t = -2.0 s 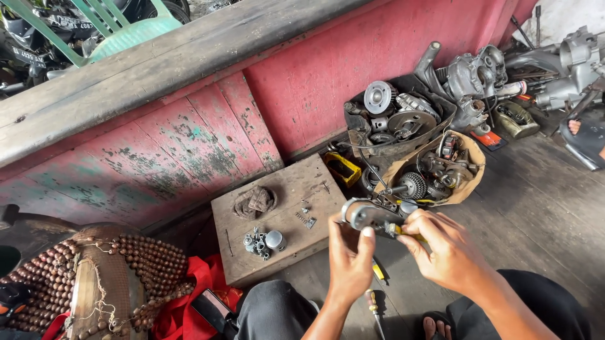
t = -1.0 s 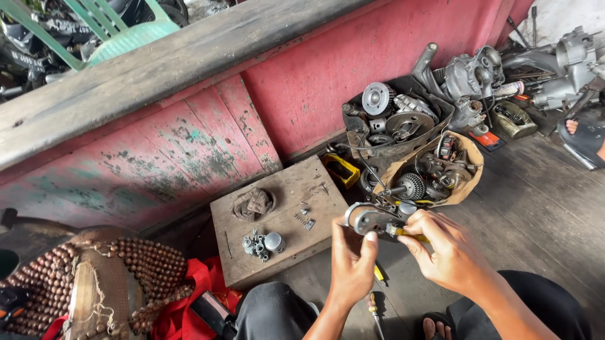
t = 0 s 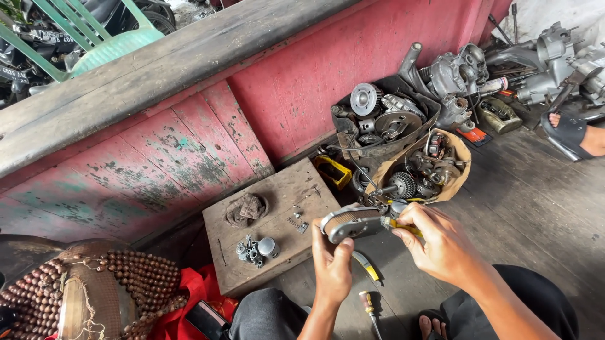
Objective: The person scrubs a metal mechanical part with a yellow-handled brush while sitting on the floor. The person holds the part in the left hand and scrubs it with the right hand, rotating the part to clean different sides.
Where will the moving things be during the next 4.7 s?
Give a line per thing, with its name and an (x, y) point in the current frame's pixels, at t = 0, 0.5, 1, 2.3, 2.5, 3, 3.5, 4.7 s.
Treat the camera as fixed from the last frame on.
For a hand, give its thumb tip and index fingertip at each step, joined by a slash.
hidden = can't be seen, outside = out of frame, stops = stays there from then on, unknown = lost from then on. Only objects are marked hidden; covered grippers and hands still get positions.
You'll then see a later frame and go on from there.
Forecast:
oval metal air filter: (352, 223) (361, 226) (357, 223) (366, 227) (365, 222) (368, 226) stops
left hand: (349, 237)/(344, 225) (362, 236)/(357, 228) (358, 237)/(351, 218) (374, 239)/(365, 220) (368, 235)/(359, 217) (379, 238)/(369, 216) stops

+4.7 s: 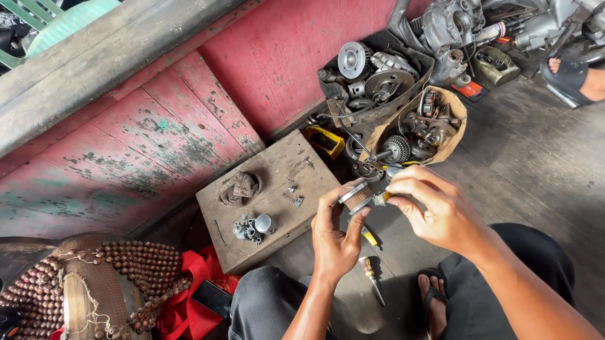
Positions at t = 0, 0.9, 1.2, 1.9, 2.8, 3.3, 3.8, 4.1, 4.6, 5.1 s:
oval metal air filter: (358, 197) (359, 196) (356, 198) (349, 203) (365, 216) (354, 241) (359, 227) (363, 223) (364, 227) (361, 230)
yellow-handled toothbrush: (391, 196) (393, 189) (392, 189) (389, 190) (409, 193) (388, 225) (396, 196) (383, 199) (386, 202) (388, 203)
left hand: (368, 208)/(353, 188) (368, 208)/(352, 188) (364, 209)/(350, 189) (361, 213)/(347, 194) (378, 224)/(365, 200) (370, 248)/(352, 218) (374, 232)/(359, 199) (353, 221)/(364, 191) stops
right hand: (391, 194)/(388, 194) (390, 195)/(391, 200) (388, 197)/(392, 197) (382, 199)/(383, 197) (403, 201)/(400, 195) (384, 237)/(381, 239) (390, 207)/(392, 208) (385, 206)/(386, 209) (388, 207)/(387, 207) (387, 213)/(384, 210)

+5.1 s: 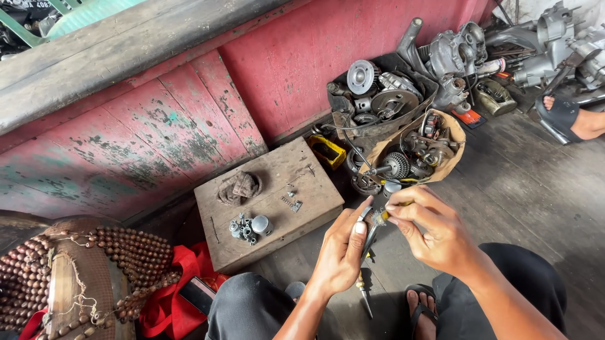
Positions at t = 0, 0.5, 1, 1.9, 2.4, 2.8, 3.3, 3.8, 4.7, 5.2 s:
yellow-handled toothbrush: (395, 208) (401, 203) (402, 204) (403, 203) (404, 200) (410, 197) (403, 204) stops

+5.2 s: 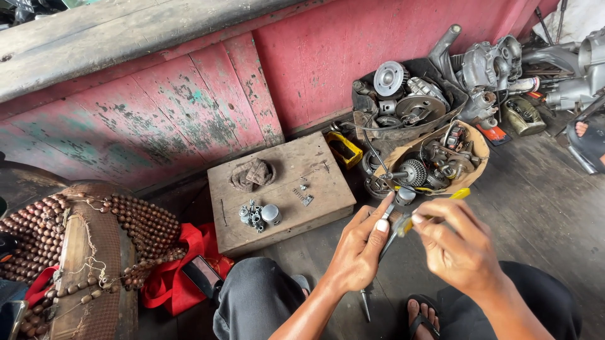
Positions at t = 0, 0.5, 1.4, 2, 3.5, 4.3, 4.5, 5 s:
yellow-handled toothbrush: (431, 211) (435, 207) (434, 214) (430, 220) (437, 212) (436, 210) (445, 211) (439, 213)
left hand: (382, 223)/(391, 193) (377, 225)/(390, 193) (378, 222)/(389, 195) (378, 222)/(390, 194) (379, 221)/(395, 191) (372, 216)/(392, 191) stops
right hand: (416, 222)/(417, 220) (426, 213)/(424, 215) (422, 218)/(424, 218) (418, 224)/(418, 222) (431, 212)/(425, 214) (436, 211)/(428, 213) (431, 216)/(424, 217) (417, 216)/(410, 220)

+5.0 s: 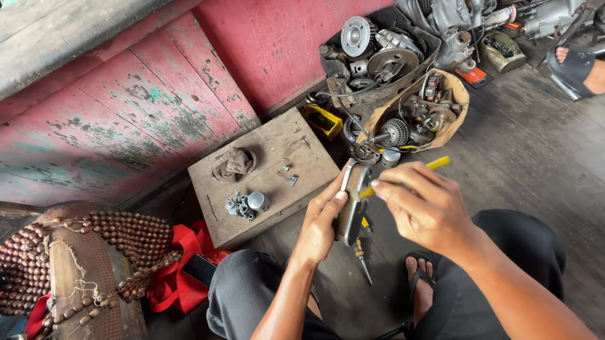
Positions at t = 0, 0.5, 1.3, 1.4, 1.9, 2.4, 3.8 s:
oval metal air filter: (353, 201) (351, 203) (343, 195) (346, 195) (355, 197) (348, 192) (341, 191)
yellow-handled toothbrush: (402, 178) (402, 177) (362, 211) (365, 199) (381, 195) (372, 213) (367, 204)
left hand: (343, 192)/(351, 158) (342, 193)/(350, 160) (323, 183)/(335, 162) (327, 186)/(338, 165) (339, 189)/(347, 163) (330, 187)/(336, 161) (325, 194)/(331, 155)
right hand: (381, 185)/(374, 190) (387, 181)/(377, 186) (366, 212)/(359, 213) (368, 203)/(365, 205) (373, 196)/(374, 195) (360, 212)/(361, 210) (367, 208)/(368, 209)

